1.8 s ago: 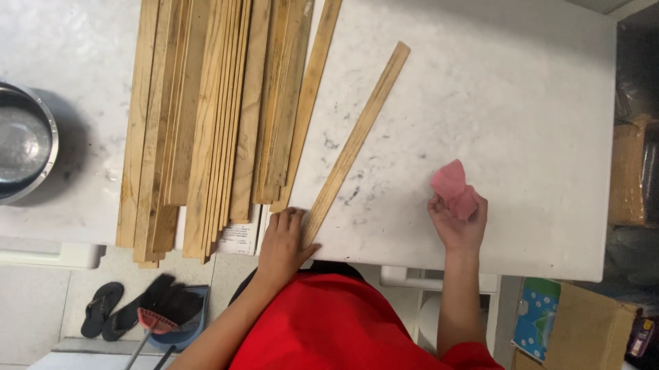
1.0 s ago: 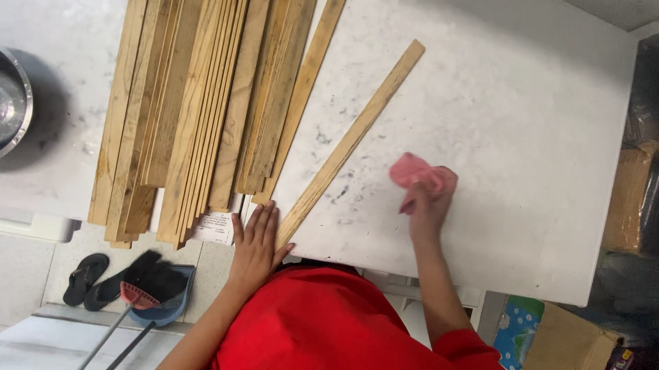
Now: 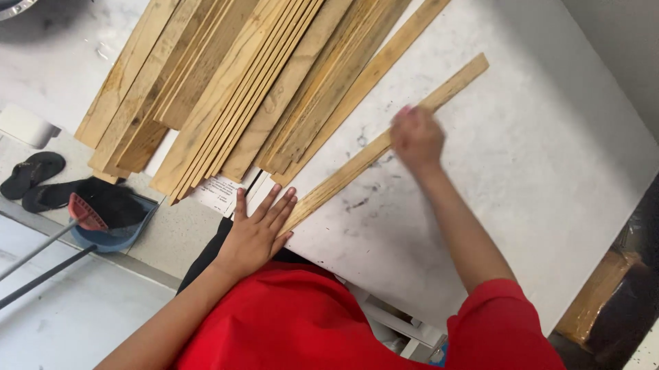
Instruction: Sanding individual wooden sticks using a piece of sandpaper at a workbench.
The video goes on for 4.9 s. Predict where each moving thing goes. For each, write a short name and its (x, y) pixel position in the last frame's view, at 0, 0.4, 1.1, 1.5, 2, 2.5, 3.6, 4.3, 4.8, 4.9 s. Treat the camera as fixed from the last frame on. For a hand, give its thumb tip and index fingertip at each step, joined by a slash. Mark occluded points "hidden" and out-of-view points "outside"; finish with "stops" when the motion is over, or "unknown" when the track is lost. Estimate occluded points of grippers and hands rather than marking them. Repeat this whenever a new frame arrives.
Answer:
pink cloth: (408, 115) (319, 183) (432, 75) (457, 64) (309, 225) (459, 87) (451, 216) stops
flat wooden stick: (379, 147) (379, 151) (368, 151) (368, 146) (389, 160) (376, 166) (403, 183) outside hidden hidden
left hand: (292, 232)/(298, 197) (294, 233)/(296, 202) (285, 231)/(291, 196) (284, 229)/(289, 195) (281, 221)/(289, 213) (287, 222)/(277, 209) (317, 290)/(315, 276) (325, 282)/(318, 268) (331, 287)/(324, 276) (350, 302)/(344, 288)
right hand: (396, 120)/(401, 128) (320, 192)/(325, 191) (427, 80)/(433, 75) (454, 73)/(474, 57) (300, 232)/(294, 220) (445, 94)/(455, 74) (377, 312)/(393, 280) outside outside outside

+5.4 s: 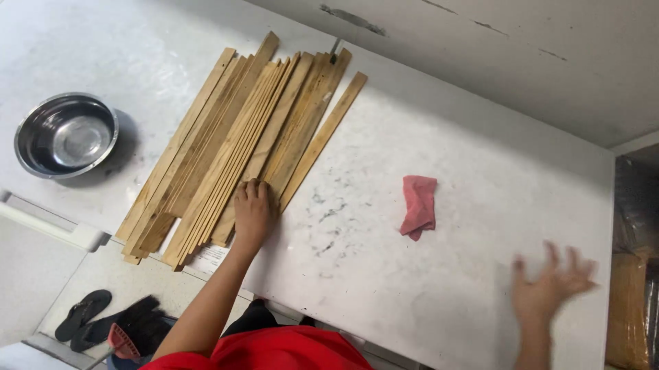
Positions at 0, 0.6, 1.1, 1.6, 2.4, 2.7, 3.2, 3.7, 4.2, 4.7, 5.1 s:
pink cloth: (418, 207) (416, 205) (441, 245) (282, 245) (284, 240) (391, 186) (385, 205) (376, 208) (380, 204) (384, 211) (388, 206)
flat wooden stick: hidden (311, 144) (357, 210) stops
left hand: (280, 202)/(266, 182) (263, 219)/(263, 208) (288, 278)/(284, 251) (284, 269)/(279, 257) stops
right hand: (518, 264)/(552, 246) (422, 199)/(433, 190) (451, 224)/(444, 219) (290, 258)/(290, 254) (299, 248)/(295, 243) (394, 187)/(391, 182) (390, 207)/(386, 197) (386, 203)/(383, 203) (386, 201)/(382, 201) (386, 204)/(384, 201) (388, 199)/(387, 198)

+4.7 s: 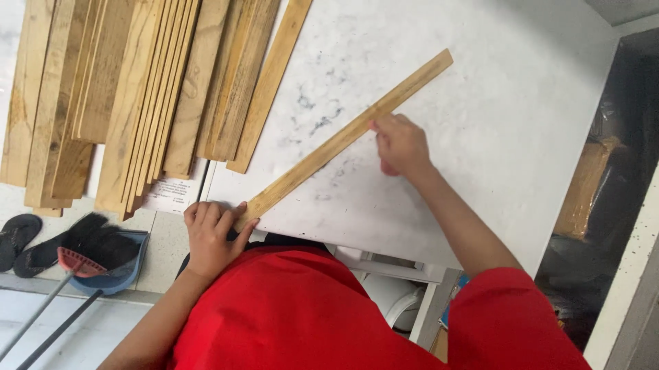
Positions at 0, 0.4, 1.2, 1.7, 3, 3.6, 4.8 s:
pink cloth: (385, 149) (388, 140) (395, 119) (512, 73) (365, 126) (445, 86) (462, 109)
flat wooden stick: (342, 140) (341, 140) (338, 144) (334, 139) (336, 143) (340, 149) outside
left hand: (256, 219)/(247, 206) (253, 219)/(245, 206) (251, 226)/(242, 213) (243, 224)/(243, 216) (254, 228)/(245, 218) (257, 239)/(246, 221) (340, 269)/(350, 259)
right hand: (379, 132)/(377, 128) (382, 125)/(379, 124) (400, 94)/(396, 92) (532, 55)/(520, 55) (357, 131)/(366, 119) (440, 101)/(456, 73) (606, 335)/(645, 340)

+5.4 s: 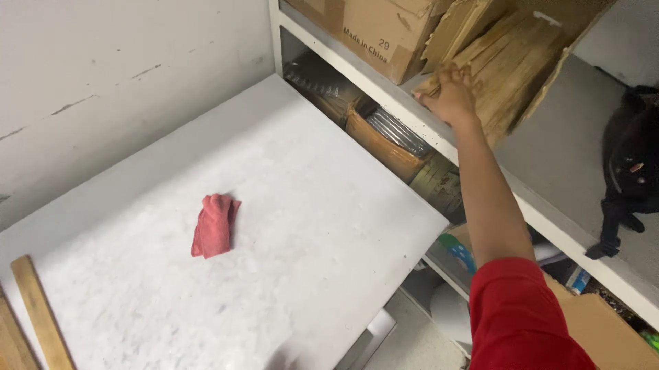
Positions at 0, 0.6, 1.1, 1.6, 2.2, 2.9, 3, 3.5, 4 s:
pink cloth: (215, 225) (215, 225) (215, 225) (204, 233) (262, 331) (224, 287) (224, 308) (230, 275) (229, 270)
flat wooden stick: hidden hidden outside (26, 358) outside outside outside outside outside
right hand: (418, 96)/(436, 69) (376, 80)/(376, 78) (291, 186)/(278, 166) (212, 229)/(220, 220) (277, 306)/(276, 287) (237, 288)/(234, 277) (235, 306)/(234, 299) (240, 275)/(246, 276) (241, 262)/(245, 263)

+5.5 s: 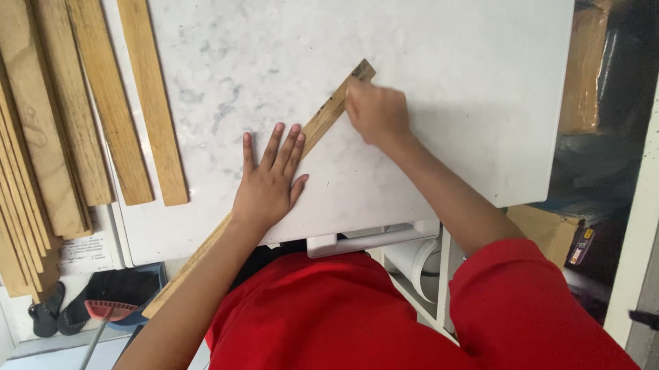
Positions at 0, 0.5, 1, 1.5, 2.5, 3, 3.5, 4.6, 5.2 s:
left hand: (309, 178)/(299, 135) (308, 179)/(300, 136) (307, 177)/(303, 135) (309, 177)/(300, 134) (307, 180)/(305, 140) (306, 182)/(303, 141) (307, 181)/(304, 140) (308, 177)/(287, 133) (304, 174)/(283, 131)
right hand: (358, 91)/(363, 99) (380, 75)/(381, 80) (349, 94)/(345, 96) (367, 64)/(365, 70) (372, 70)/(378, 79) (353, 93)/(354, 92) (356, 85)/(357, 85) (338, 96)/(339, 100) (328, 98)/(335, 103)

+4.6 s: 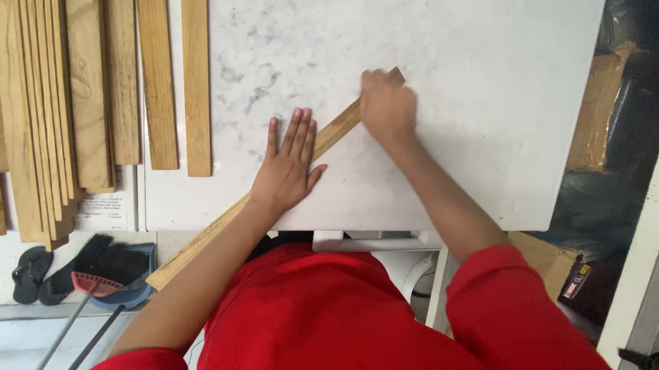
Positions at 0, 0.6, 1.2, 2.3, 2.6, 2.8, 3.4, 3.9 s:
pink cloth: hidden hidden (391, 78) (434, 43) (394, 27) (352, 63) (359, 62) (354, 66)
flat wooden stick: (276, 178) (275, 174) (263, 184) (275, 143) (279, 142) stops
left hand: (327, 166)/(312, 121) (324, 163)/(308, 119) (261, 223)/(240, 190) (218, 234)/(181, 211) (267, 190)/(256, 154) (269, 188)/(262, 150) (271, 194)/(262, 157) (273, 194)/(265, 157)
right hand: (364, 92)/(365, 96) (355, 92)/(361, 98) (401, 56)/(403, 63) (437, 18)/(453, 5) (390, 38)/(398, 20) (366, 76)/(368, 69) (369, 76)/(361, 70) (363, 77)/(355, 66)

